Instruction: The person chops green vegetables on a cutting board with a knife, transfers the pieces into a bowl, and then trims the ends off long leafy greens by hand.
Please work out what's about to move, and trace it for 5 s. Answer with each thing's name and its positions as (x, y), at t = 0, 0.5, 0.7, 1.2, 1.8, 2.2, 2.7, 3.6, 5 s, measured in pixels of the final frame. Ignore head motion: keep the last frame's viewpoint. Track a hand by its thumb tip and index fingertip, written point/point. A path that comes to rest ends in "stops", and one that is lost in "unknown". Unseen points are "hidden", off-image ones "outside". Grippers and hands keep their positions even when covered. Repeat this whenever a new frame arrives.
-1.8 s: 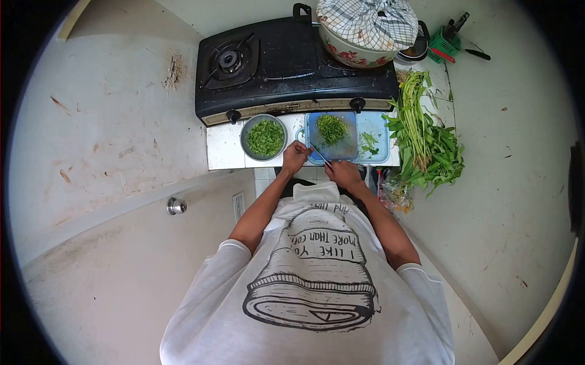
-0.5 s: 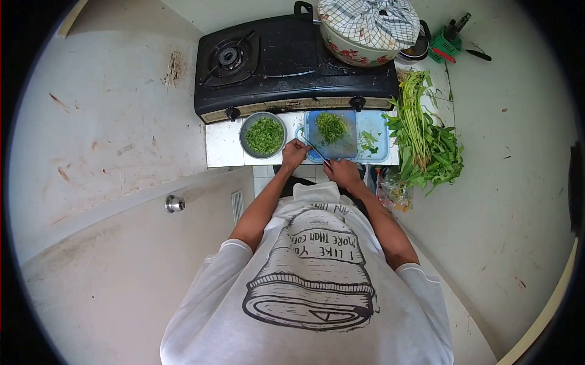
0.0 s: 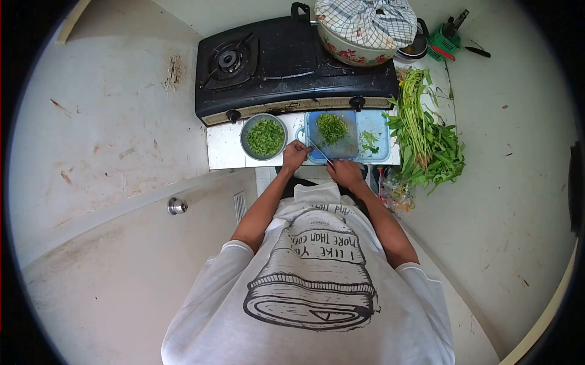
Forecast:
kitchen knife with dark red handle: (322, 153) (317, 152) (317, 152) (332, 146) (336, 144) (340, 151) (336, 132) (340, 144) (395, 184)
left hand: (312, 148)/(305, 151) (311, 148)/(305, 150) (310, 149)/(305, 152) (311, 148)/(310, 142) (318, 144)/(324, 126) (308, 139)/(307, 125) (308, 139)/(306, 126) (319, 142)/(323, 130) (369, 133)/(371, 133)
right hand: (328, 166)/(337, 167) (327, 167)/(336, 168) (325, 166)/(334, 167) (336, 158)/(347, 161) (345, 154)/(352, 153) (351, 156)/(357, 153) (347, 135)/(355, 134) (351, 155)/(359, 154) (390, 192)/(388, 199)

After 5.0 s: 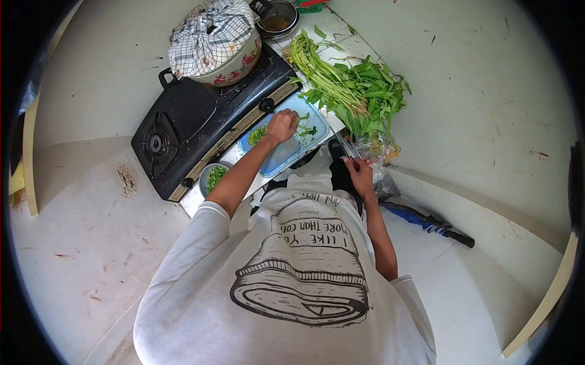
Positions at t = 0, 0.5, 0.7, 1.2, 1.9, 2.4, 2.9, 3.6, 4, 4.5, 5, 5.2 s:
kitchen knife with dark red handle: (346, 149) (344, 147) (344, 144) (332, 126) (339, 123) (340, 122) (327, 119) (337, 118) (336, 114) (309, 92) (288, 96) (284, 98)
small bunch of loose green leaves: (306, 130) (307, 130) (307, 130) (307, 127) (311, 128) (311, 127) (295, 121) (308, 124) (307, 121) (298, 120) (290, 127) (289, 129)
left hand: (294, 122)/(296, 120) (300, 128)/(302, 125) (301, 127)/(301, 123) (303, 125)/(304, 124) (307, 128)/(308, 127) (307, 128)/(309, 126) (292, 119)/(291, 117) (306, 132)/(312, 127) (307, 123)/(308, 119) (291, 112)/(291, 111) (281, 123)/(281, 121) (280, 127)/(279, 125)
right hand: (346, 159)/(350, 165) (346, 157)/(350, 162) (348, 157)/(351, 163) (335, 138)/(341, 144) (341, 133)/(345, 140) (342, 132)/(346, 138) (332, 130)/(337, 136) (340, 128)/(343, 135) (338, 125)/(342, 131) (309, 114)/(314, 111) (289, 124)/(296, 119) (287, 127)/(295, 122)

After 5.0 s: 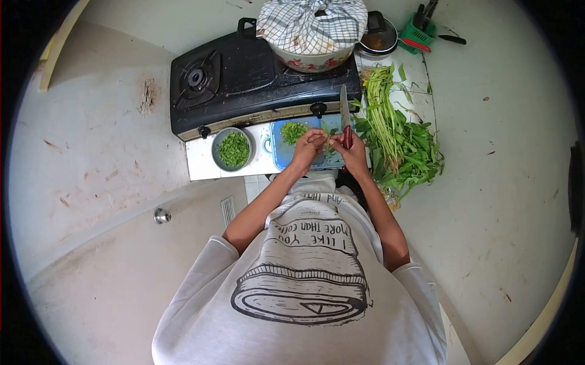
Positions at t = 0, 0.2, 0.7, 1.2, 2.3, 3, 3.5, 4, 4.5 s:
kitchen knife with dark red handle: (346, 117) (341, 117) (351, 119) (367, 135) (345, 131) (346, 128) (355, 142) (366, 158) (381, 176)
small bunch of loose green leaves: (327, 141) (324, 142) (312, 136) (324, 148) (320, 158) (323, 157) (302, 158) (331, 147) (339, 144)
left hand: (324, 136)/(325, 134) (321, 139)/(321, 137) (312, 138)/(313, 134) (320, 149)/(323, 144) (316, 153)/(323, 151) (323, 157)/(325, 153) (308, 162)/(309, 160) (329, 150)/(330, 147) (335, 154)/(339, 149)
right hand: (331, 141)/(339, 141) (327, 144)/(336, 143) (333, 144)/(343, 143) (341, 157)/(352, 158) (321, 157)/(333, 157) (325, 157)/(337, 155) (339, 162)/(347, 169) (349, 172)/(353, 180) (363, 186)/(367, 195)

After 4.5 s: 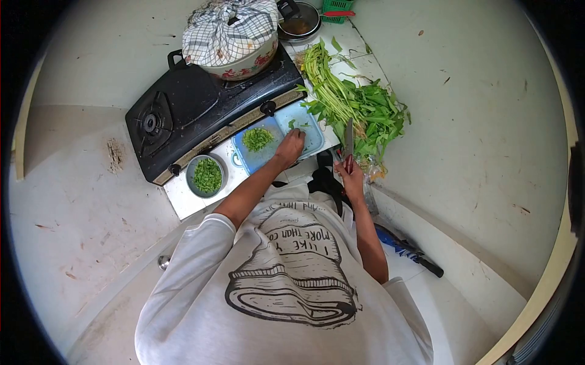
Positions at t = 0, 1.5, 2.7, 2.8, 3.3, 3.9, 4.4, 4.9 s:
kitchen knife with dark red handle: (349, 146) (254, 108) (265, 156) (266, 159) (267, 161) (266, 162) (260, 160) (264, 164)
small bunch of loose green leaves: (300, 132) (256, 144) (250, 164) stops
left hand: (299, 144)/(301, 137) (251, 141)/(254, 138) (251, 165)/(251, 163) stops
right hand: (336, 162)/(343, 169) (255, 139)/(265, 135) (274, 167)/(281, 163) (275, 169)/(282, 165) (277, 169)/(285, 166) (278, 171)/(284, 164) (272, 168)/(280, 164) (277, 173)/(285, 167)

